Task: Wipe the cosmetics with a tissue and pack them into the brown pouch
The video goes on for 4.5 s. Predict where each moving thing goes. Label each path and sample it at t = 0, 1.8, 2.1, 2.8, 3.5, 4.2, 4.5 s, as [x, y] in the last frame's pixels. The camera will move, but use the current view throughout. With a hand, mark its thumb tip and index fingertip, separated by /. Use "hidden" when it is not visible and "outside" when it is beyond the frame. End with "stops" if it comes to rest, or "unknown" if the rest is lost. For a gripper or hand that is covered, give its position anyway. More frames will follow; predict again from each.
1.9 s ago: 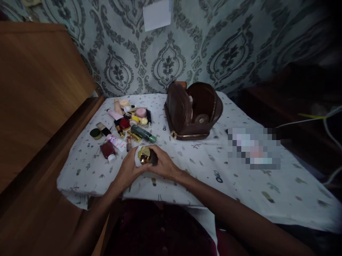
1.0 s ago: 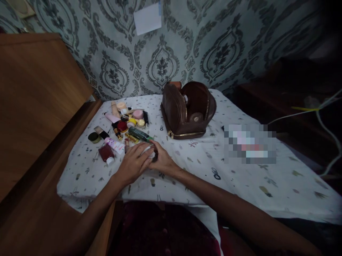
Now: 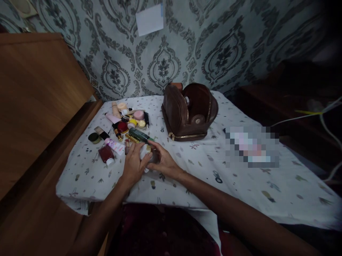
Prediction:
frosted jar with gold lid: [151, 155] [151, 154] [147, 156] [145, 149] [152, 143] [150, 146] [154, 144]
white tissue: [143, 153] [143, 151] hidden hidden [144, 157] [136, 146] [141, 149]
right hand: [145, 166]/[147, 141] [147, 165]/[147, 146] [145, 168]/[146, 145] [148, 158]/[150, 142] [152, 152]/[153, 138] [155, 148]/[153, 137] [158, 143]/[157, 135]

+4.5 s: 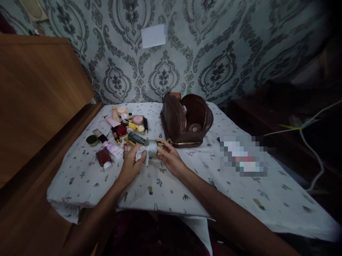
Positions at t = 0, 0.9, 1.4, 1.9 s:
frosted jar with gold lid: [153, 149] [153, 148] [146, 160] [169, 124]
white tissue: [141, 154] [149, 157] [139, 152] [144, 153]
left hand: [146, 150]/[147, 153] [149, 159]/[154, 145] [148, 142]/[145, 143] [147, 148]/[149, 147]
right hand: [157, 148]/[156, 141] [157, 149]/[158, 144] [150, 172]/[147, 153] [169, 136]/[172, 116]

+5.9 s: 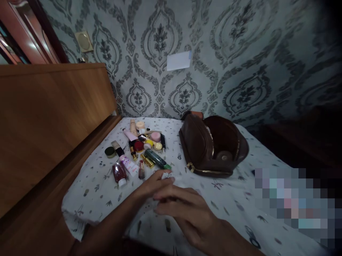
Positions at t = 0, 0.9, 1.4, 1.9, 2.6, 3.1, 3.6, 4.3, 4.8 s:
white tissue: [166, 176] hidden hidden hidden hidden hidden hidden [157, 173] [149, 181]
square gold compact: hidden hidden hidden hidden hidden [145, 135] [136, 133] [168, 172] [169, 184]
right hand: [173, 205]/[154, 212] [167, 191]/[159, 196] [168, 191]/[160, 196] [170, 191]/[161, 196] [173, 198]/[161, 198] [172, 163]/[166, 156] [165, 149]/[159, 142] [162, 187]/[164, 164] [164, 193]/[163, 177]

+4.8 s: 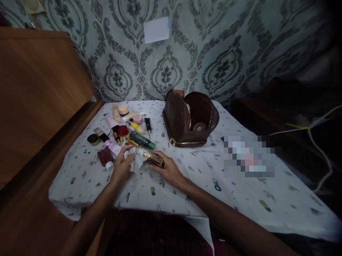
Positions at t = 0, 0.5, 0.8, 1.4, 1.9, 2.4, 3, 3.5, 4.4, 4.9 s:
white tissue: [135, 159] [150, 165] [150, 162] [167, 166] [144, 155] [141, 162] [155, 158] [146, 165] [147, 162] [140, 165]
square gold compact: [153, 159] [157, 161] [157, 161] [147, 155] [156, 161] [157, 158] [162, 160] [158, 159] [160, 158] [153, 160]
left hand: [136, 152]/[134, 147] [151, 162]/[157, 152] [142, 167]/[155, 151] [160, 171]/[173, 165] [142, 156]/[147, 147] [140, 164]/[146, 152] [146, 168]/[157, 154] [144, 169]/[148, 154] [140, 171]/[148, 154] [137, 166]/[142, 150]
right hand: [149, 166]/[148, 154] [153, 167]/[148, 157] [152, 166]/[148, 157] [155, 167]/[150, 158] [152, 165]/[149, 157] [151, 164]/[150, 152] [154, 165]/[154, 159] [157, 159]/[157, 151] [156, 161]/[158, 154] [152, 165]/[155, 161]

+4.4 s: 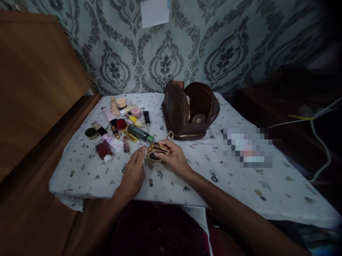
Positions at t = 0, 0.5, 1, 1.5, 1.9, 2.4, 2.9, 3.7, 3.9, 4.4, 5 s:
white tissue: [145, 155] [138, 157] [145, 154] [147, 156] [152, 158] [144, 157] [160, 147] [161, 154] [159, 156] [146, 145] [144, 144]
square gold compact: [158, 151] [151, 153] [158, 149] [158, 149] [161, 142] [154, 146] [155, 148] [154, 144] [153, 147] [151, 154] [148, 144]
left hand: [138, 164]/[146, 146] [135, 159]/[140, 143] [139, 164]/[146, 146] [143, 160]/[145, 141] [143, 167]/[153, 149] [138, 160]/[146, 143] [151, 156]/[165, 145] [152, 162]/[165, 150] [161, 158]/[165, 144] [149, 144]/[149, 141] [167, 158]/[172, 147]
right hand: [154, 153]/[156, 147] [150, 157]/[154, 153] [156, 150]/[156, 143] [158, 146]/[157, 142] [166, 137]/[162, 136] [164, 140]/[158, 138] [161, 143]/[156, 141] [160, 143]/[157, 141] [157, 147]/[155, 142] [158, 147]/[152, 144] [158, 146]/[158, 142]

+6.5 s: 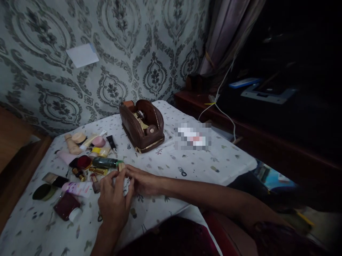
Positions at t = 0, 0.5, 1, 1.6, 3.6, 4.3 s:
white tissue: [126, 186] [116, 178] [115, 174] [109, 177] hidden [117, 164]
square gold compact: [122, 171] [125, 188] [125, 180] [122, 176] [123, 177] [124, 148]
left hand: [130, 178]/[126, 169] [117, 173]/[121, 164] [115, 176]/[115, 164] [113, 174]/[113, 167] unknown
right hand: [124, 169]/[119, 171] [122, 179]/[116, 186] [126, 168]/[119, 176] [124, 165]/[119, 173] [123, 179]/[118, 162] [126, 156]/[131, 155]

